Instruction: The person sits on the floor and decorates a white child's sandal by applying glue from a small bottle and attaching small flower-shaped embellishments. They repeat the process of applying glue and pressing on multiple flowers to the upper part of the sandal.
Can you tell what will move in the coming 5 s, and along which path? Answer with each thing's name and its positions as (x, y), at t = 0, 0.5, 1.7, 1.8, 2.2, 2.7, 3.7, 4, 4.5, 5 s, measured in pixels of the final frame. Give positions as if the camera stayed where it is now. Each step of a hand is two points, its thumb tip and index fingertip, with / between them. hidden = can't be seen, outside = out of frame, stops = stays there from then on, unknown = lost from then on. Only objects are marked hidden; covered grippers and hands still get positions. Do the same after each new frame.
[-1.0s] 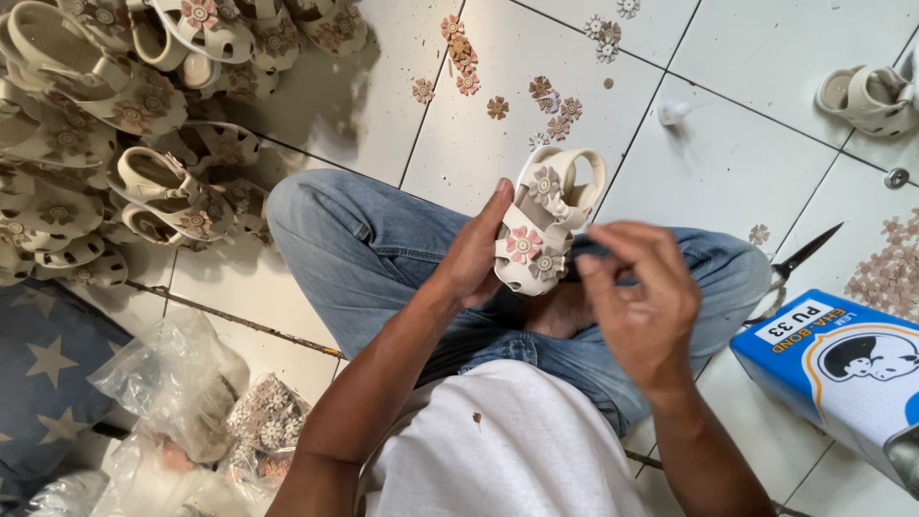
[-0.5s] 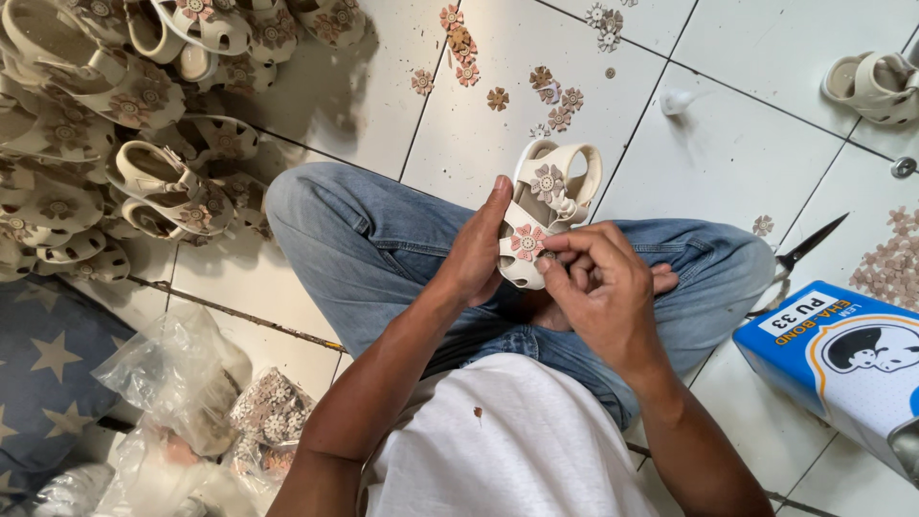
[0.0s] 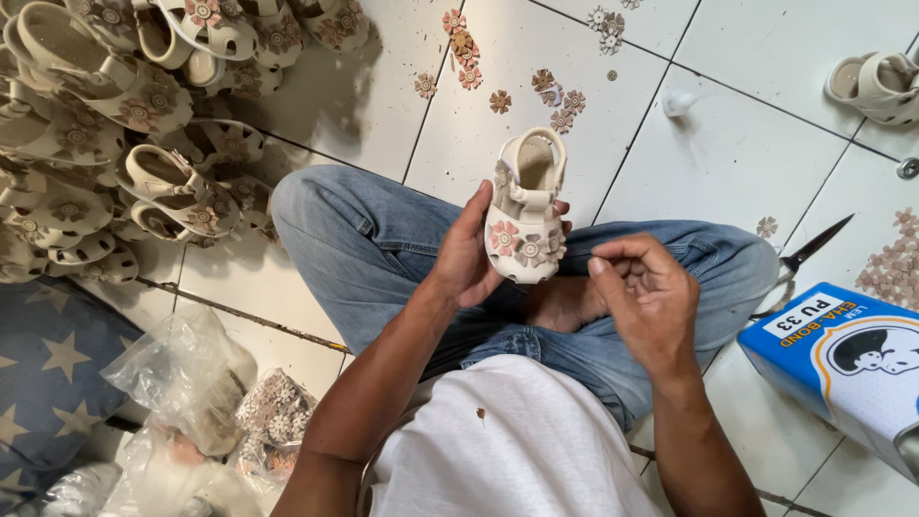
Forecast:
white sandal with flower decorations: (526, 208) (523, 209) (120, 4) (129, 18) stops
plain white child's sandal: hidden outside outside outside outside outside (633, 255) (550, 252) (532, 232) (500, 201)
plain white child's sandal: (875, 86) (875, 86) (875, 86) (875, 86) (875, 86) (827, 96) (723, 195) stops
left hand: (485, 182)/(550, 183) (477, 189)/(531, 188) (200, 19)/outside (202, 48)/outside (483, 154)/(473, 96) (587, 212)/(588, 160) (588, 286)/(596, 203) (538, 238)/(536, 199) (495, 173)/(585, 196) (470, 162)/(550, 168)
right hand: (597, 265)/(600, 253) (577, 254)/(602, 214) (537, 247)/(544, 201) (525, 256)/(533, 212) (600, 204)/(622, 176) (830, 92)/(877, 47) (638, 245)/(625, 220) (709, 230)/(707, 189) (760, 122)/(764, 64) (699, 165)/(698, 131)

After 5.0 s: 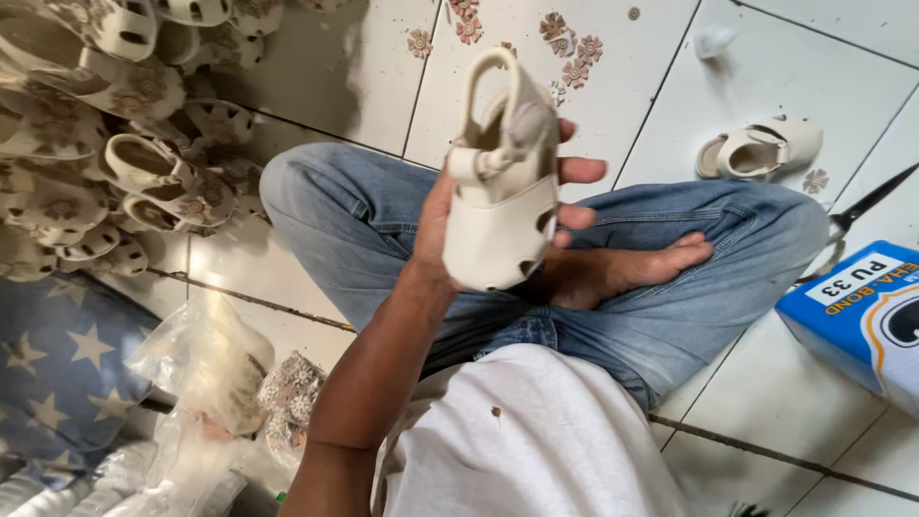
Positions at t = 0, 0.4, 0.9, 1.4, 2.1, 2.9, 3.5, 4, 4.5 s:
plain white child's sandal: (500, 180) (464, 190) (503, 141) (508, 123) (519, 132) (523, 132) (529, 134) stops
small glue bottle: (712, 43) (712, 43) (709, 60) (674, 224) (627, 262) (621, 265) (619, 266) (636, 246) (637, 252)
left hand: (469, 132)/(560, 133) (437, 181)/(519, 145) (452, 118)/(531, 114) (454, 101)/(548, 102) (466, 112)/(547, 99) (475, 114)/(553, 103) (479, 118)/(545, 103) (478, 112)/(552, 100) (479, 117)/(554, 110)
right hand: (736, 121)/(737, 79) (644, 129)/(673, 108) (683, 62)/(711, 55) (691, 236)/(710, 208) (655, 261)/(685, 249) (649, 265)/(675, 247) (650, 267)/(672, 248) (662, 245)/(685, 227) (658, 250)/(681, 240)

